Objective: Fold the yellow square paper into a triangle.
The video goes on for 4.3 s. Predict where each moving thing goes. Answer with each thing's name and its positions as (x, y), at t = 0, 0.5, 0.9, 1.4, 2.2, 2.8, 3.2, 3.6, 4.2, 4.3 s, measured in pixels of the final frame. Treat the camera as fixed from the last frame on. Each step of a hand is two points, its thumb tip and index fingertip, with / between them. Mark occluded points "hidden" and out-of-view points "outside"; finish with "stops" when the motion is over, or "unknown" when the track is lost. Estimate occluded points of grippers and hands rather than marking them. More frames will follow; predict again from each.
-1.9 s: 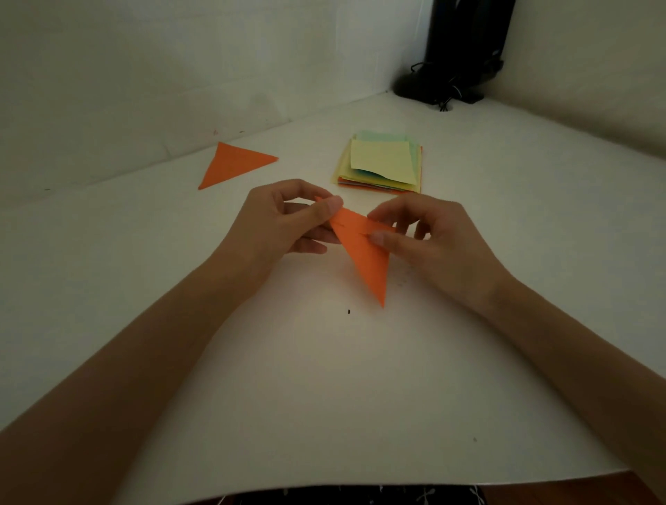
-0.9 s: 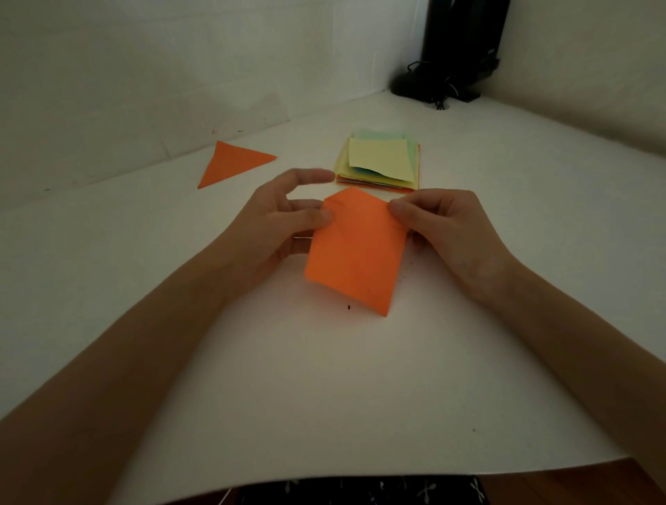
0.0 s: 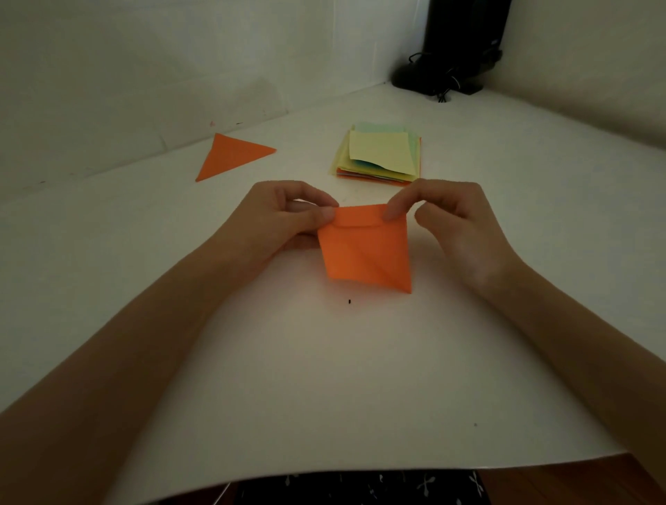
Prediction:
orange paper: (366, 246) (379, 258) (363, 214) (382, 206) (384, 205) (383, 153) (387, 174) (380, 190) (374, 180) (376, 182)
left hand: (332, 214)/(337, 208) (348, 220)/(350, 219) (317, 197)/(324, 200) (339, 214)/(354, 203) (343, 203)/(348, 213) (350, 190)/(352, 201) (354, 200)/(357, 213) (337, 201)/(339, 211) (313, 165)/(321, 172) (270, 148)/(281, 153)
right hand: (419, 213)/(384, 214) (368, 220)/(358, 228) (394, 178)/(389, 158) (385, 191)/(390, 185) (393, 189)/(390, 192) (373, 200)/(366, 209) (406, 180)/(405, 193) (412, 171)/(401, 191) (390, 191)/(396, 195) (394, 193)/(398, 194)

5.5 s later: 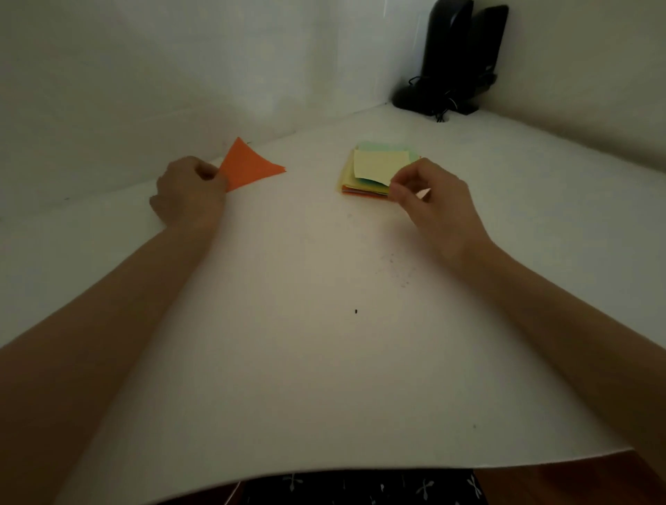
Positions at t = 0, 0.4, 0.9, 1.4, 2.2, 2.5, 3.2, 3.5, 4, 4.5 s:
yellow paper: (380, 165) (383, 165) (315, 214) (332, 222) (338, 259) (336, 250) (333, 248) (326, 255) (317, 180) (329, 185)
left hand: (211, 174)/(212, 168) (249, 171)/(242, 166) (317, 220)/(321, 204) (334, 244)/(340, 223) (344, 235)/(348, 216) (336, 228)/(341, 209) (321, 217)/(329, 206) (322, 223)/(332, 212) (343, 214)/(347, 218) (285, 182)/(288, 180)
right hand: (392, 184)/(392, 184) (396, 177)/(392, 180) (359, 239)/(349, 232) (367, 219)/(371, 227) (361, 231)/(374, 203) (374, 226)/(372, 225) (388, 209)/(385, 215) (375, 226)/(377, 234) (354, 234)/(355, 239) (352, 239)/(359, 246)

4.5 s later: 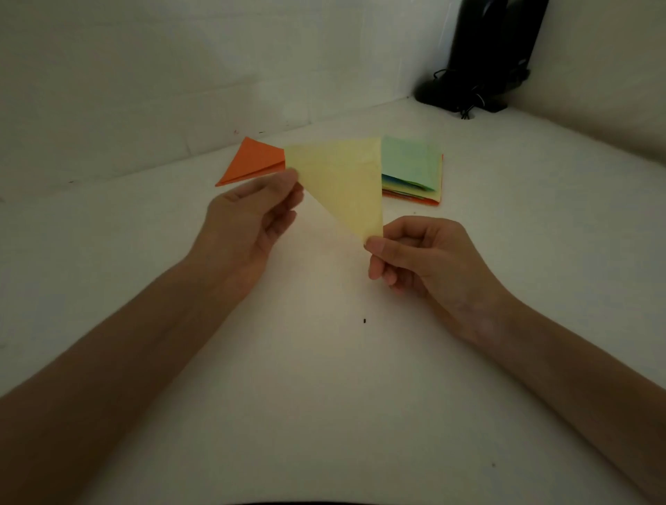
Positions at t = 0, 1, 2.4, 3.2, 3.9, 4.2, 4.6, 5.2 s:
yellow paper: (343, 179) (346, 270) (354, 271) (361, 262) (362, 266) (358, 266) (364, 264) (361, 275)
left hand: (295, 175)/(298, 173) (316, 254)/(312, 242) (335, 261)/(309, 279) (352, 273)/(350, 261) (350, 274)/(342, 263) (350, 275)/(346, 254) (349, 273)/(341, 259) (352, 268)/(350, 256)
right hand: (365, 241)/(372, 250) (401, 229)/(386, 213) (389, 221)/(378, 197) (357, 226)/(352, 221) (353, 230)/(342, 231) (352, 239)/(341, 243) (381, 233)/(355, 230) (342, 234)/(346, 230)

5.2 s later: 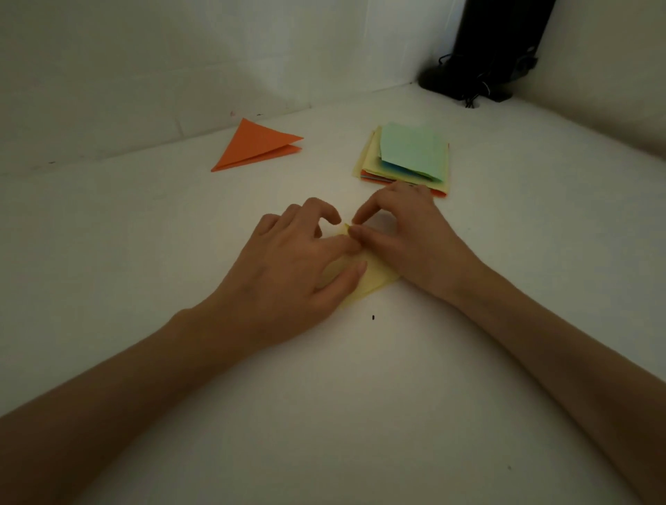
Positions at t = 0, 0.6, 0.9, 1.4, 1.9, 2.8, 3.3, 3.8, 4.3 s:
yellow paper: (367, 269) (378, 291) (367, 302) (374, 248) (365, 244) (375, 263) (362, 267) (366, 251) (368, 248)
left hand: (361, 262)/(356, 248) (340, 234)/(340, 236) (335, 241)/(340, 241) (319, 221)/(329, 213) (293, 211)/(321, 214) (332, 236)/(336, 230) (319, 218)/(332, 214) (317, 209)/(333, 214) (337, 247)/(316, 198)
right hand: (347, 225)/(352, 220) (334, 244)/(339, 213) (340, 240)/(340, 245) (360, 224)/(368, 219) (398, 237)/(358, 219) (364, 228)/(366, 235) (350, 233)/(354, 237) (356, 238)/(350, 217) (375, 205)/(373, 236)

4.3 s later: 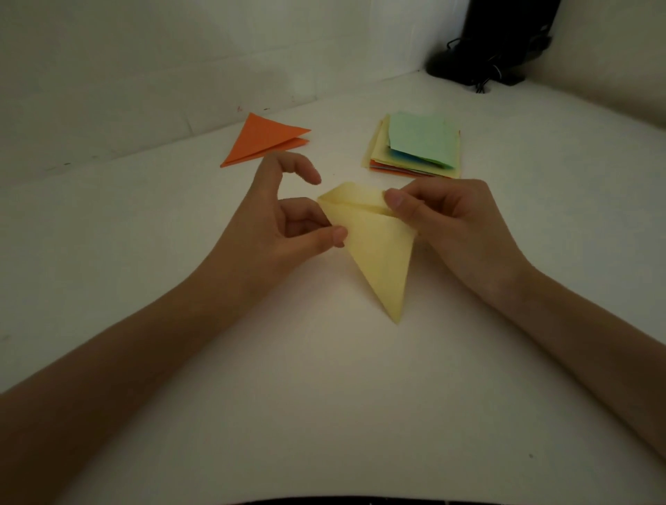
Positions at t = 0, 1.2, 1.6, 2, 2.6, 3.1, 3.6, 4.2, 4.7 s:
yellow paper: (379, 237) (358, 255) (368, 272) (367, 256) (373, 254) (393, 250) (379, 228) (380, 179) (347, 208)
left hand: (347, 237)/(324, 187) (305, 208)/(319, 210) (340, 226)/(346, 222) (330, 218)/(332, 216) (303, 193)/(313, 190) (357, 251)/(350, 229) (352, 239)/(350, 252) (346, 215)/(352, 235) (342, 208)/(336, 227)
right hand: (384, 194)/(384, 225) (391, 228)/(370, 213) (378, 207)/(373, 205) (390, 206)/(387, 206) (376, 214)/(383, 212) (379, 236)/(367, 227) (379, 203)/(376, 222) (380, 202)/(379, 215) (382, 205)/(384, 211)

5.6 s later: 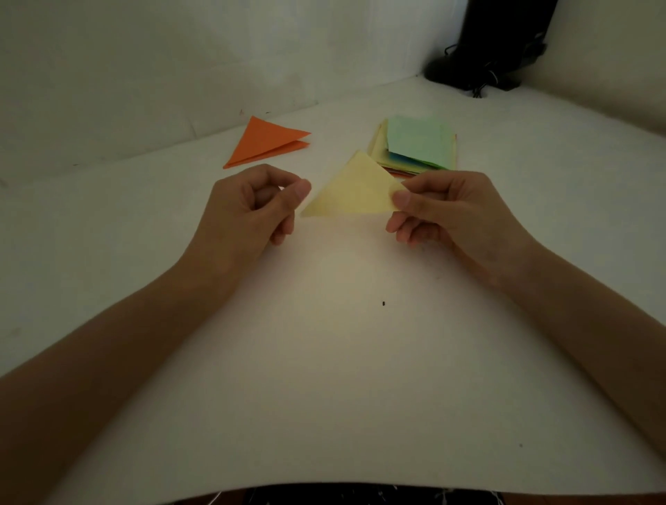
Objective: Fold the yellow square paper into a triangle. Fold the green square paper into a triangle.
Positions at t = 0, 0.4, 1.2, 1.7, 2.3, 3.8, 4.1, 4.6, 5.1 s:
yellow paper: (357, 192) (339, 199) (342, 216) (341, 224) (265, 107) (273, 135) stops
green paper: (419, 141) (419, 141) (419, 141) (419, 141) (417, 141) (366, 207) (364, 223) (361, 230) (366, 236)
left hand: (302, 180)/(304, 191) (312, 202)/(309, 214) (293, 261)/(315, 247) (313, 238)/(313, 240) (235, 130)/(240, 126) (362, 173)/(352, 165) (384, 214)/(384, 194) (381, 210)/(383, 179) (390, 215)/(386, 192)
right hand: (393, 197)/(387, 201) (403, 190)/(393, 161) (411, 212)/(368, 209) (438, 168)/(398, 149) (426, 170)/(419, 164) (400, 205)/(421, 210) (396, 212)/(416, 218) (396, 207)/(416, 215) (401, 205)/(424, 176)

